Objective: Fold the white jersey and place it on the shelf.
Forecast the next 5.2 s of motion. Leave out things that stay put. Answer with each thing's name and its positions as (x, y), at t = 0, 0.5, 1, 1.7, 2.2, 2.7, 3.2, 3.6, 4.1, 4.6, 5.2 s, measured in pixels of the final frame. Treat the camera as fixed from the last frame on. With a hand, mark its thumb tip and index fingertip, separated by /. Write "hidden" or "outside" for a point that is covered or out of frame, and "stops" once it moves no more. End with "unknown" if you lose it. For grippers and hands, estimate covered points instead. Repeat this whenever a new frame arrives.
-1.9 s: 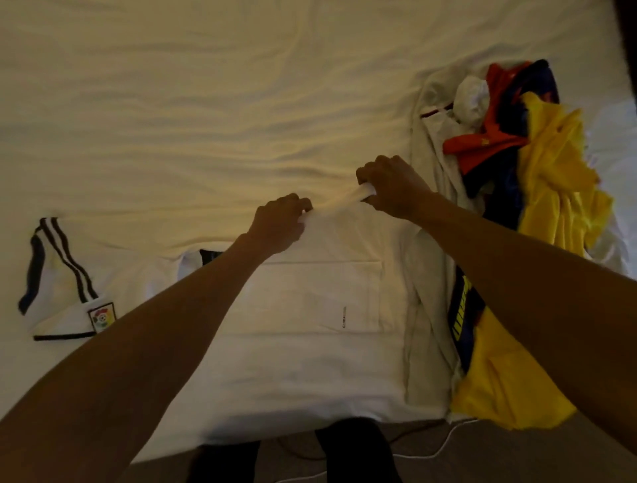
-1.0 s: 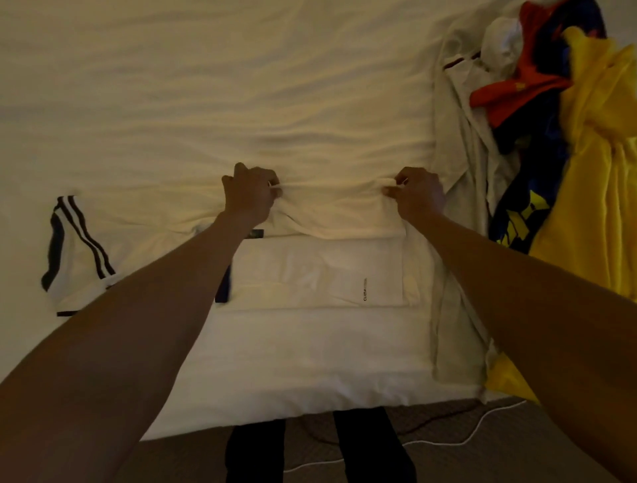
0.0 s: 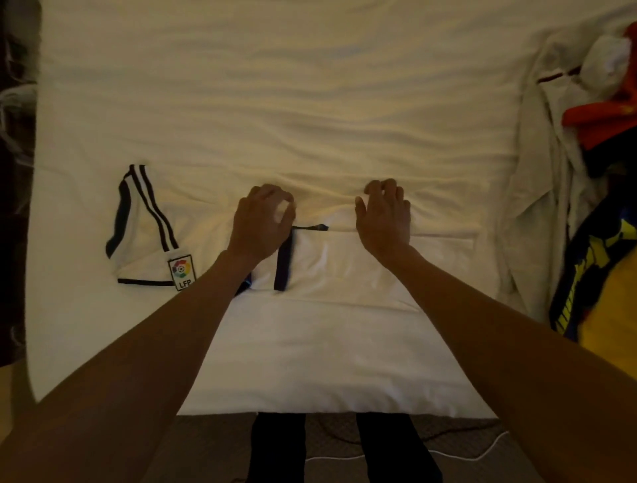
white football jersey: (294, 239) (285, 234) (266, 235) (228, 252) (238, 262) (242, 249) (260, 245) (247, 235) (254, 238) (267, 233) (288, 238)
left hand: (289, 204)/(288, 203) (270, 208)/(258, 173) (223, 191)/(213, 165) (136, 230)/(143, 210) (155, 275)/(173, 240) (163, 222)/(158, 208) (173, 174)/(166, 175) (199, 172)/(197, 155) (173, 184)/(155, 159) (259, 214)/(253, 185) (434, 266)/(428, 251)
right hand: (363, 198)/(370, 192) (312, 217)/(336, 178) (253, 201)/(258, 175) (172, 323)/(185, 286) (187, 301)/(187, 288) (240, 176)/(251, 177) (289, 186)/(302, 192) (250, 189)/(254, 175) (247, 213)/(267, 180) (291, 216)/(297, 186) (481, 211)/(500, 192)

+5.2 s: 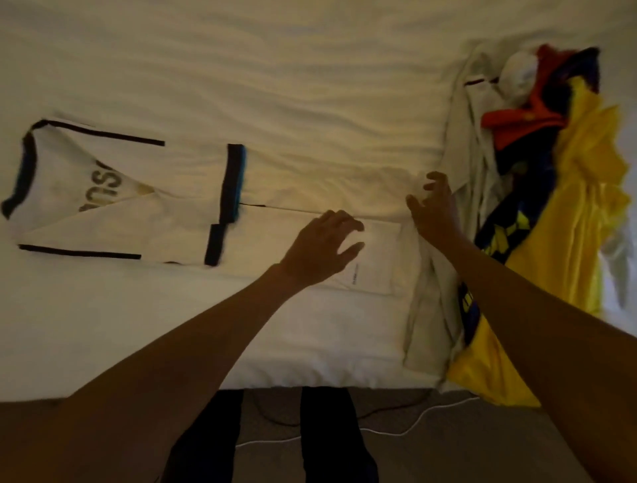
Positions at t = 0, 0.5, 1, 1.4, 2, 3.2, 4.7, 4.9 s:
white football jersey: (219, 207) (242, 210) (224, 209) (180, 205) (125, 204) (107, 210) (205, 245) (214, 238)
left hand: (360, 243)/(357, 230) (387, 286)/(398, 271) (359, 265)/(373, 237) (268, 228)/(274, 194) (34, 216)/(36, 202) (33, 215)/(32, 218) (291, 302)/(275, 276) (276, 254)/(272, 249)
right hand: (408, 196)/(426, 181) (402, 193)/(417, 193) (398, 187)/(412, 188) (323, 136)/(347, 129) (78, 105)/(113, 93) (30, 142)/(63, 136) (294, 185)/(302, 192) (322, 201)/(334, 217)

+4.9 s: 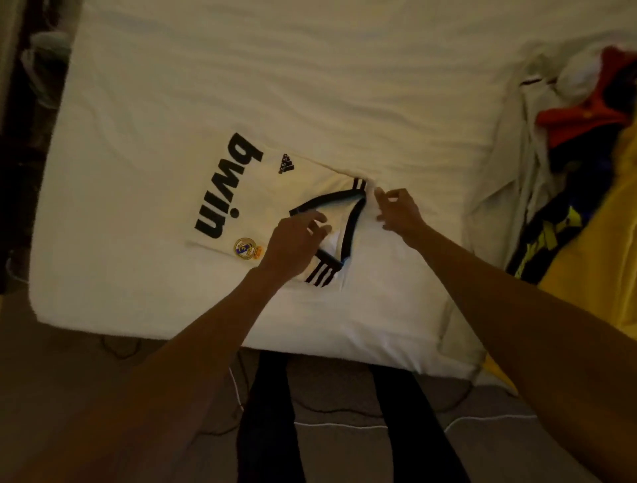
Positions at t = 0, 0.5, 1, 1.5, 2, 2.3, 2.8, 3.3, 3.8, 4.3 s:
white football jersey: (277, 207) (283, 217) (285, 218) (286, 175) (91, 153) outside hidden hidden hidden hidden
left hand: (328, 226)/(324, 222) (358, 205)/(369, 148) (358, 204)/(346, 193) (327, 89)/(319, 87) outside unknown
right hand: (372, 185)/(381, 202) (332, 247)/(345, 276) (317, 265)/(329, 273) (373, 207)/(370, 211) outside/(315, 51) unknown

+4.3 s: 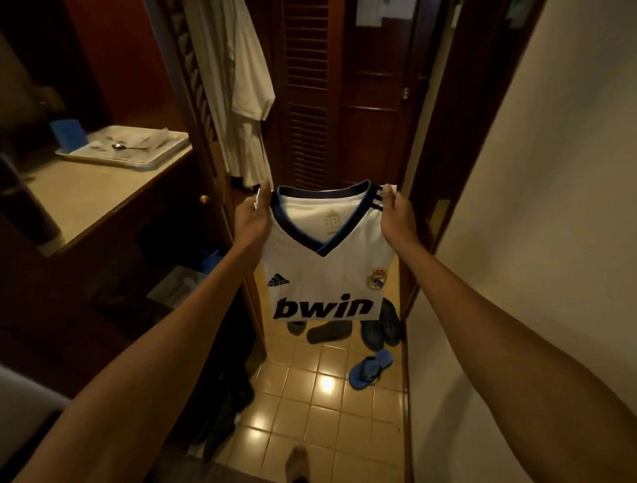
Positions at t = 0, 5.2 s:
white football jersey: (325, 257) (193, 216)

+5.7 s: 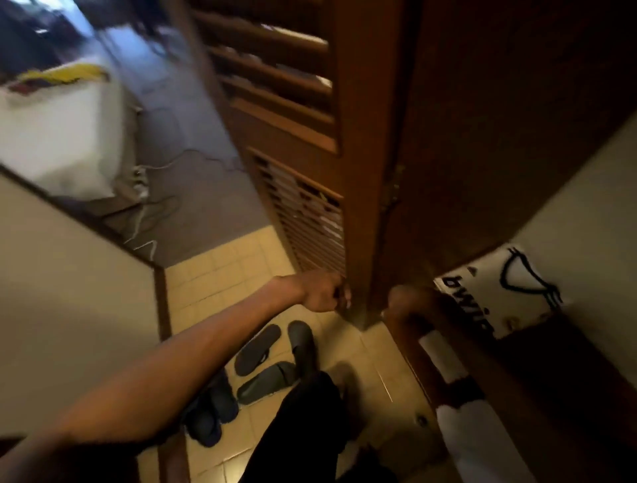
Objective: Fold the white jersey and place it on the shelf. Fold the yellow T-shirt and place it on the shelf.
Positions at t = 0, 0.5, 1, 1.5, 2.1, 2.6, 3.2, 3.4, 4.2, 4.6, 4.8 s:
left hand: (339, 304)/(346, 306) (127, 216)/(137, 215) (8, 74)/(16, 78) outside outside outside outside outside outside (5, 43)/(6, 48) (18, 59)/(11, 64)
right hand: (382, 315)/(391, 309) (156, 238)/(176, 233) (37, 86)/(53, 80) (14, 6)/(31, 5) outside outside outside outside (2, 3)/(6, 6) (19, 36)/(23, 40) (30, 52)/(29, 56)

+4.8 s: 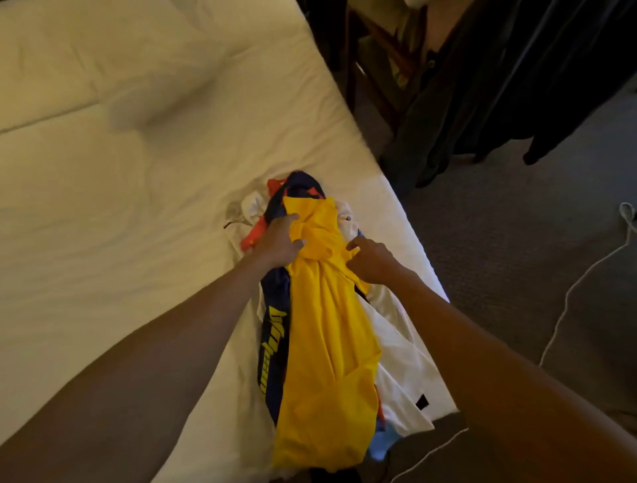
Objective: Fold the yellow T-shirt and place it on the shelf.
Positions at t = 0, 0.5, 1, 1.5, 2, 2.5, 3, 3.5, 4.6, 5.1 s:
yellow T-shirt: (326, 334) (325, 332) (282, 329) outside hidden hidden hidden hidden hidden hidden
left hand: (305, 240)/(297, 216) (303, 235)/(296, 242) (92, 214)/(94, 225) unknown
right hand: (348, 264)/(348, 250) (312, 265)/(315, 235) (207, 229)/(223, 231) unknown

